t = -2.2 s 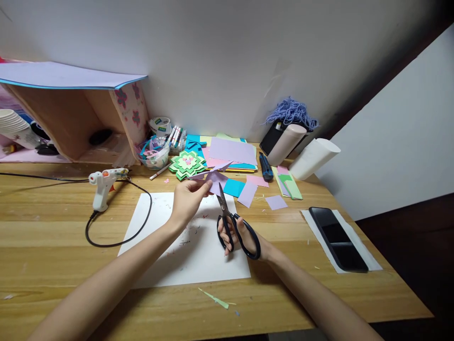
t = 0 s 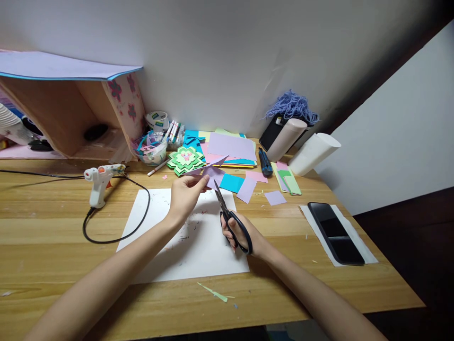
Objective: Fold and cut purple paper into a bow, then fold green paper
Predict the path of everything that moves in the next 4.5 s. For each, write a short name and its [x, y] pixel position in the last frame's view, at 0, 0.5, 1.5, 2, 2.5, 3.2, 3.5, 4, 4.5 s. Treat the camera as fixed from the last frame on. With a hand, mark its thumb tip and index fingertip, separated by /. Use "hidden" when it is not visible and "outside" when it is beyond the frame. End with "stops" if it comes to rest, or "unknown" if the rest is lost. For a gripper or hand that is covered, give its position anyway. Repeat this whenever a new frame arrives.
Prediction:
black-handled scissors: [228, 216] [228, 216] [227, 216] [227, 215] [228, 214] [228, 214] [227, 214] [253, 194] [259, 192]
folded purple paper: [211, 172] [211, 175] [212, 179] [214, 180] [214, 181] [214, 182] [213, 181] [213, 176] [227, 191]
left hand: [212, 176]/[210, 182] [214, 179]/[212, 185] [215, 182]/[212, 184] [214, 181]/[212, 180] [217, 183]/[214, 183] [217, 185]/[216, 184] [215, 183]/[215, 183] [212, 178]/[213, 177] [226, 194]/[225, 193]
right hand: [229, 219]/[224, 227] [229, 218]/[223, 227] [227, 218]/[224, 227] [227, 218]/[223, 226] [226, 218]/[223, 226] [224, 218]/[224, 226] [223, 219]/[222, 227] [253, 196]/[259, 199] [236, 198]/[233, 188]

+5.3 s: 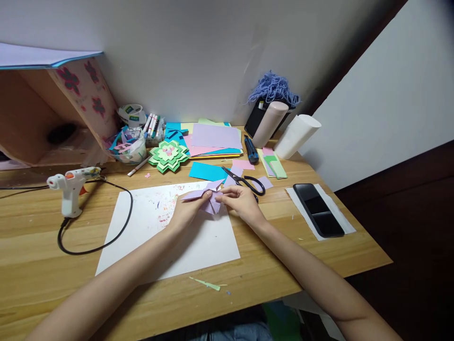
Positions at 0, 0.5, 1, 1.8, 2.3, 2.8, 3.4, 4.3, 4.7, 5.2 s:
left hand: [213, 192]/[212, 193] [214, 195]/[212, 198] [213, 195]/[210, 201] [213, 195]/[208, 205] [213, 195]/[207, 203] [213, 195]/[208, 204] [210, 193]/[209, 196] [210, 192]/[210, 193] [213, 193]/[212, 192] [205, 184]/[209, 188]
right hand: [216, 197]/[217, 196] [216, 196]/[218, 199] [214, 198]/[217, 198] [214, 200]/[217, 202] [212, 209]/[222, 209] [217, 195]/[218, 200] [218, 199]/[212, 198] [219, 199]/[214, 197] [217, 196]/[220, 195] [219, 194]/[221, 193]

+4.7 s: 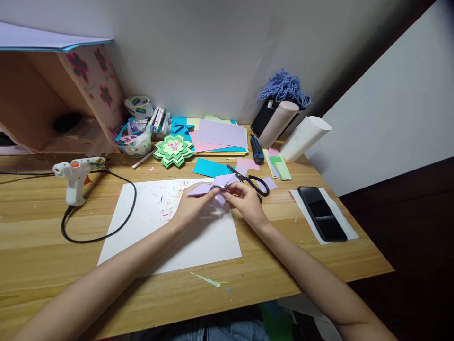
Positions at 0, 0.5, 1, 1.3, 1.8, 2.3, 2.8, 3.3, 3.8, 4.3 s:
folded purple paper: [216, 188] [217, 187] [216, 191] [216, 196] [214, 198] [213, 198] [219, 188] [217, 197] [216, 192] [212, 187]
left hand: [219, 190]/[218, 189] [211, 180]/[214, 185] [212, 188]/[210, 192] [213, 194]/[209, 195] [213, 194]/[209, 196] [213, 194]/[209, 197] [214, 193]/[212, 183] [217, 188]/[220, 201] [217, 192]/[215, 195] [217, 188]/[215, 192]
right hand: [222, 193]/[224, 193] [224, 191]/[226, 190] [220, 196]/[224, 196] [219, 198]/[221, 196] [219, 198]/[218, 198] [218, 200]/[216, 198] [229, 193]/[226, 192] [232, 199]/[224, 199] [233, 198]/[223, 199] [232, 188]/[233, 188]

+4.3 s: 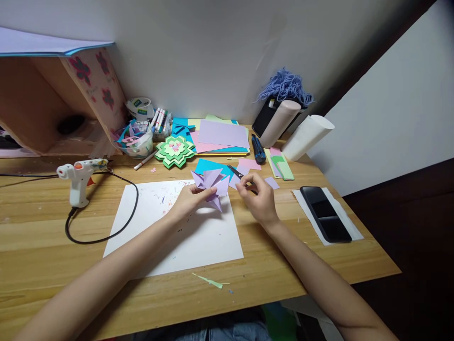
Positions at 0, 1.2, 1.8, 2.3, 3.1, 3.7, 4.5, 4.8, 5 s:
left hand: [218, 189]/[217, 193] [219, 198]/[216, 198] [218, 195]/[217, 196] [219, 196]/[214, 199] [222, 202]/[215, 204] [222, 200]/[214, 204] [217, 200]/[214, 202] [216, 199]/[213, 202] [218, 198]/[217, 199]
right hand: [233, 188]/[234, 188] [227, 192]/[231, 187] [225, 205]/[223, 202] [225, 198]/[224, 200] [223, 197]/[226, 199] [223, 196]/[230, 187] [223, 197]/[231, 189] [223, 197]/[225, 191] [223, 196]/[225, 192]

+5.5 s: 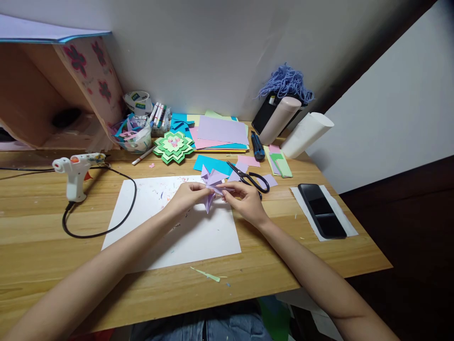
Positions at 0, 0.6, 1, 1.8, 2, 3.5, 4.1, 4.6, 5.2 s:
right hand: [223, 193]/[217, 187] [224, 197]/[215, 193] [223, 195]/[216, 191] [222, 196]/[215, 194] [222, 193]/[216, 195] [220, 199]/[214, 203] [224, 190]/[218, 195] [225, 185]/[229, 189] [225, 187]/[231, 190]

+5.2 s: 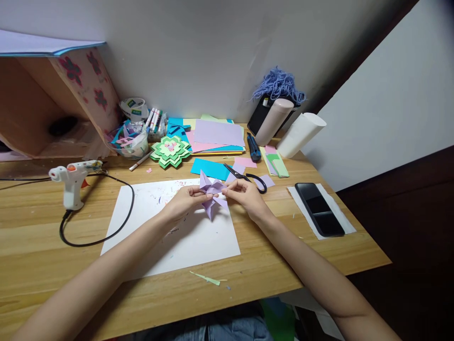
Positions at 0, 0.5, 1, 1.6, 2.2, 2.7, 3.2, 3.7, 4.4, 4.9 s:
right hand: [222, 190]/[228, 193] [221, 191]/[224, 187] [220, 191]/[223, 191] [219, 192]/[221, 195] [218, 195]/[218, 194] [222, 197]/[215, 194] [217, 199]/[214, 197] [217, 198]/[216, 196] [220, 195]/[222, 197] [218, 198]/[216, 199]

